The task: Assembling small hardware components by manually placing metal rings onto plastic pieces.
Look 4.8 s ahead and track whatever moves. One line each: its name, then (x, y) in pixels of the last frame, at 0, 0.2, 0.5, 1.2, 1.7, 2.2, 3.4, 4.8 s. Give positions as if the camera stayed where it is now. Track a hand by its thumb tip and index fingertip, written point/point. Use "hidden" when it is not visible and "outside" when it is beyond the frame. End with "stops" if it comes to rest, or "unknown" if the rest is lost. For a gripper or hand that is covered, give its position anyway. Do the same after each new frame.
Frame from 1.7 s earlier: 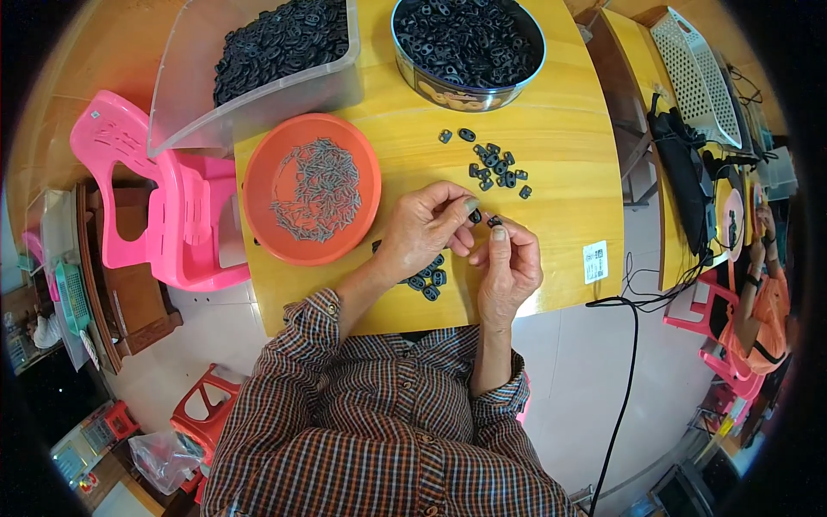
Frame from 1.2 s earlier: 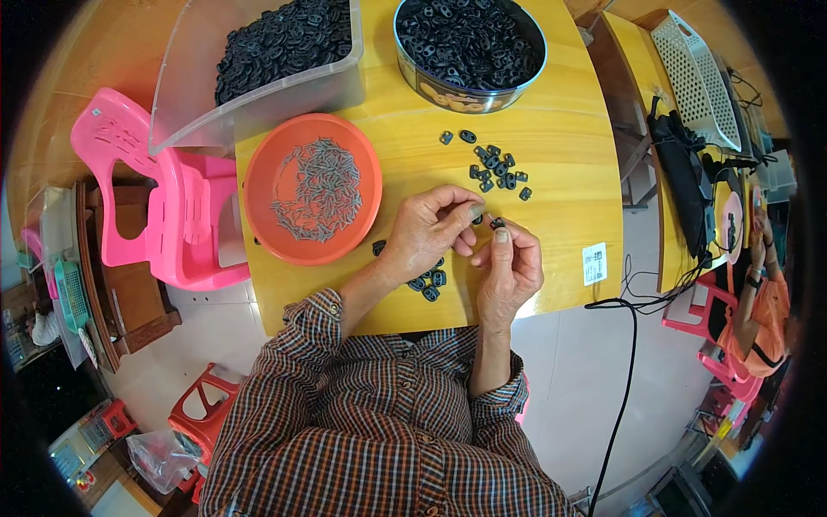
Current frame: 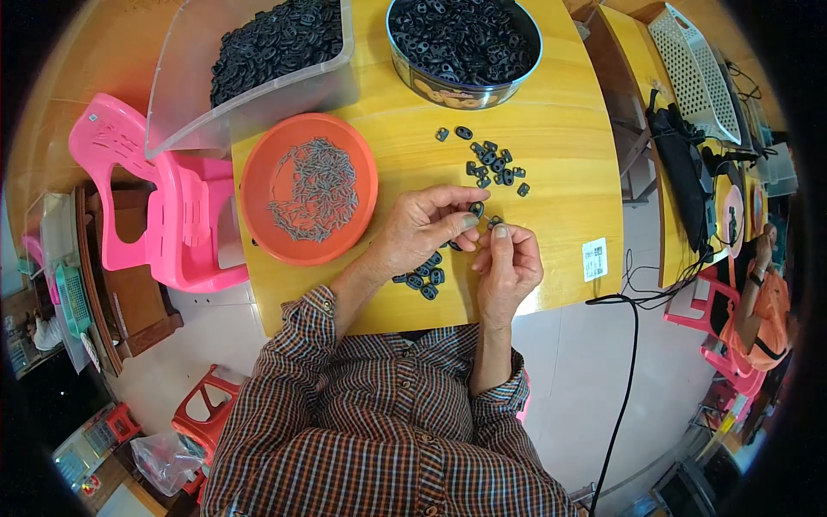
black oval plastic buckle frame: (477, 209) (477, 211) (478, 212) (480, 216) (481, 218) (482, 219) (480, 236) (442, 238)
left hand: (469, 220)/(483, 196) (470, 222)/(484, 198) (471, 223)/(485, 199) (472, 226)/(489, 204) (472, 225)/(489, 203) (470, 225)/(489, 210) (471, 239)/(492, 223) (429, 260)/(437, 243)

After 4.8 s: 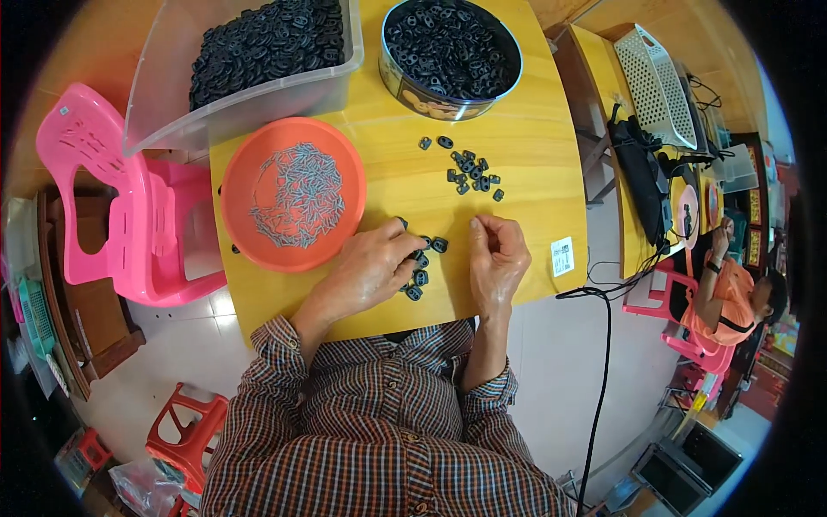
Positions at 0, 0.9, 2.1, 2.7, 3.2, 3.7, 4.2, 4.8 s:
small black plastic insert: hidden (472, 205) (447, 224) (459, 224) (459, 224) (454, 226) (462, 219) (460, 221)
black oval plastic buckle frame: hidden hidden hidden (443, 225) (446, 234) (444, 243) stops
left hand: (413, 263)/(419, 247) (429, 241)/(434, 226) (438, 223)/(442, 217) (440, 232)/(449, 213) (442, 232)/(449, 224) (440, 225)/(444, 226) (436, 216)/(436, 206) (417, 226)/(418, 204)
right hand: (478, 224)/(483, 222) (482, 215)/(483, 211) (451, 232)/(451, 219) (469, 227)/(463, 228) (468, 227)/(464, 228) (460, 231)/(458, 229) (469, 225)/(463, 228) (468, 225)/(465, 229)

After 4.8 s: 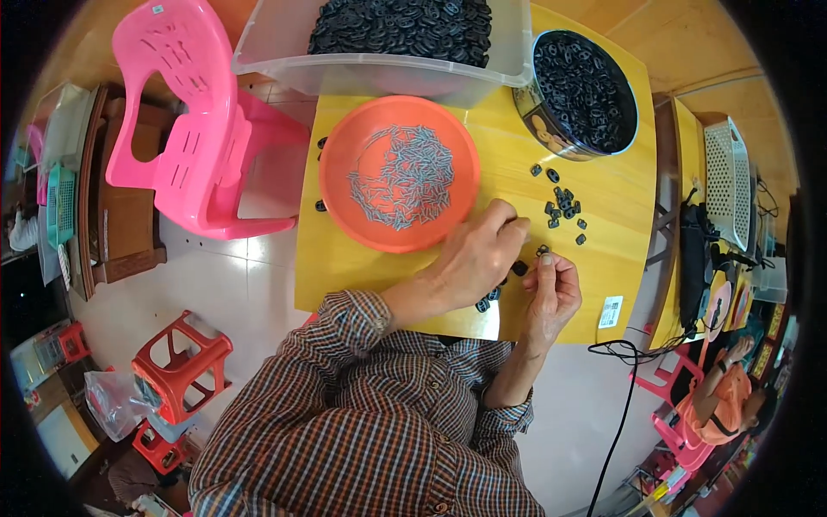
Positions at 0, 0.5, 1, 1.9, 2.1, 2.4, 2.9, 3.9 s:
small metal pin: hidden hidden hidden hidden (439, 240) (441, 239) (495, 258) (523, 253)
left hand: (507, 244)/(514, 224) (422, 252)/(418, 226) (428, 250)/(420, 220) (429, 246)/(428, 230) (431, 242)/(429, 233) (431, 240)/(430, 236) (480, 257)/(488, 252) (513, 248)/(519, 236)

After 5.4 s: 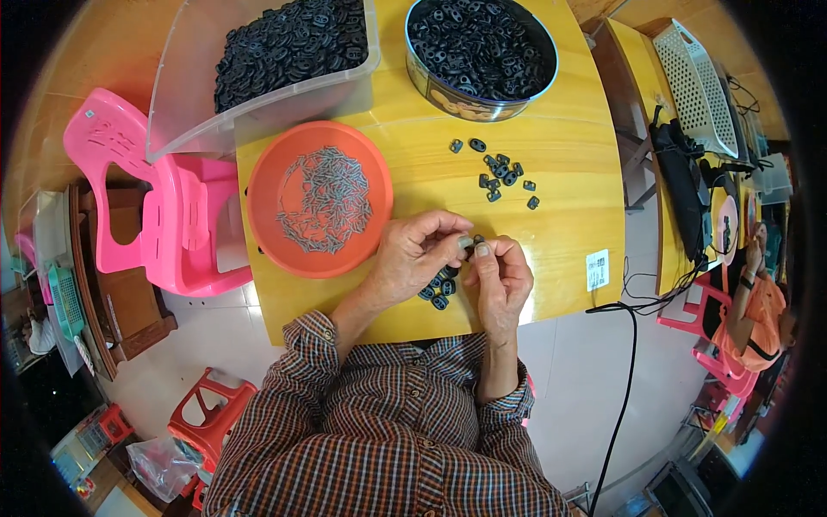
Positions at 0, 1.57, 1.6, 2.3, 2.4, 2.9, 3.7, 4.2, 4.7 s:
small black plastic insert: (478, 240) (484, 238) (484, 237) (490, 233) (493, 233) (499, 234) (492, 231) stops
black oval plastic buckle frame: hidden hidden hidden (466, 218) (471, 219) (465, 215) (474, 222) (476, 227) (478, 232)
left hand: (459, 238)/(464, 227) (424, 232)/(430, 213) (426, 236)/(432, 215) (459, 227)/(466, 213) (464, 228)/(473, 211) (464, 225)/(472, 195) (466, 233)/(479, 207) (468, 237)/(480, 211) (466, 241)/(482, 217)
right hand: (481, 249)/(478, 254) (488, 244)/(486, 248) (488, 245)/(486, 249) (497, 240)/(492, 246) (500, 238)/(493, 244) (507, 239)/(501, 244) (500, 234)/(495, 240) (493, 238)/(492, 242) (491, 238)/(489, 244)

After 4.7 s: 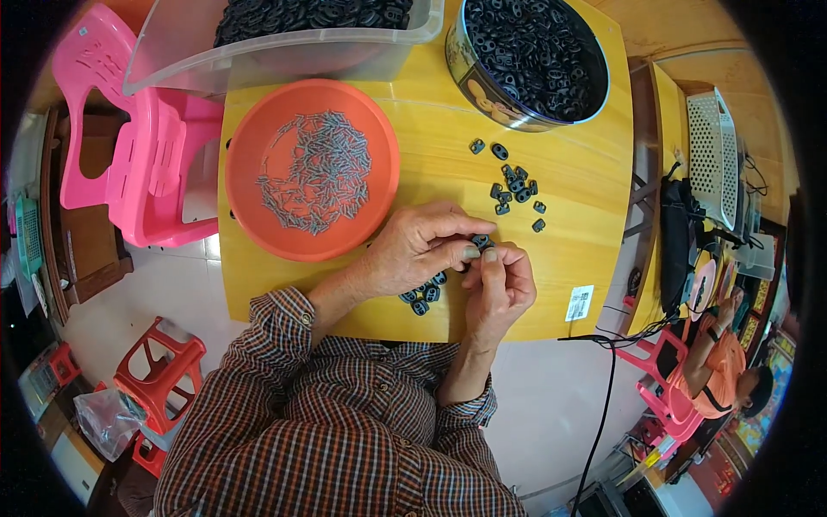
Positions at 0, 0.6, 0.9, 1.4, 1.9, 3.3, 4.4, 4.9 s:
black oval plastic buckle frame: (481, 242) (481, 251) (481, 259) (477, 259) (447, 244) hidden hidden hidden
pile of black oval buckles: (423, 292) (423, 292) (423, 292) (423, 292) (423, 292) (423, 292) (410, 271) (417, 275)
left hand: (466, 249)/(489, 228) (466, 258)/(492, 239) (467, 264)/(491, 247) (463, 265)/(486, 253) (440, 254)/(453, 234) (369, 233)/(369, 208) (354, 217)/(354, 197) (358, 218)/(358, 197)
right hand: (492, 251)/(488, 257) (492, 261)/(489, 257) (488, 266)/(489, 263) (482, 265)/(486, 264) (495, 253)/(496, 246) (444, 240)/(448, 227) (421, 262)/(436, 245) (507, 193)/(514, 165)

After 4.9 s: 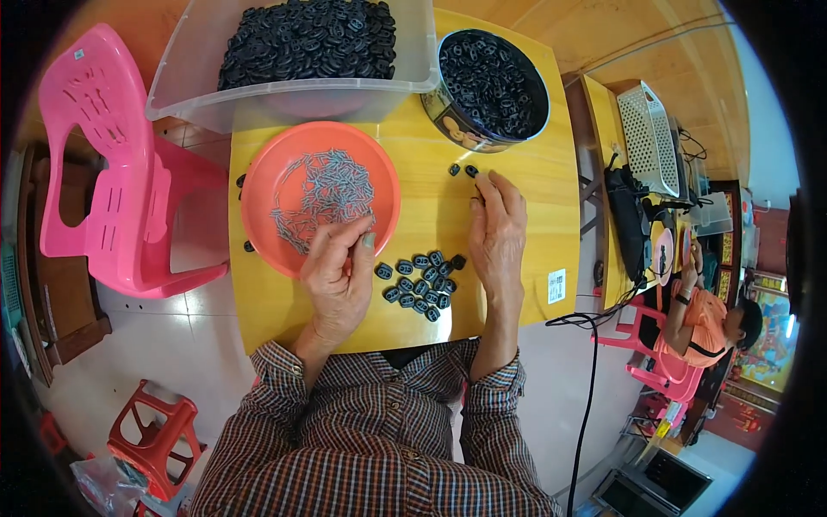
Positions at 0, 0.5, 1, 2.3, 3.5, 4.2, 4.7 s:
pile of small black inserts: (481, 189) (476, 198) (483, 201) (476, 217) stops
small black plastic insert: hidden hidden hidden hidden (465, 239) (464, 234) (457, 261)
left hand: (366, 239)/(366, 220) (371, 244)/(372, 222) (373, 242)/(374, 221) (383, 243)/(381, 223) (384, 243)/(382, 223) (384, 241)/(387, 225) (416, 271)/(425, 257)
right hand: (481, 204)/(484, 180) (469, 204)/(469, 190) (490, 204)/(507, 183) (459, 263)/(465, 255) (470, 245)/(475, 245) (466, 240)/(473, 238) (465, 263)/(464, 258)

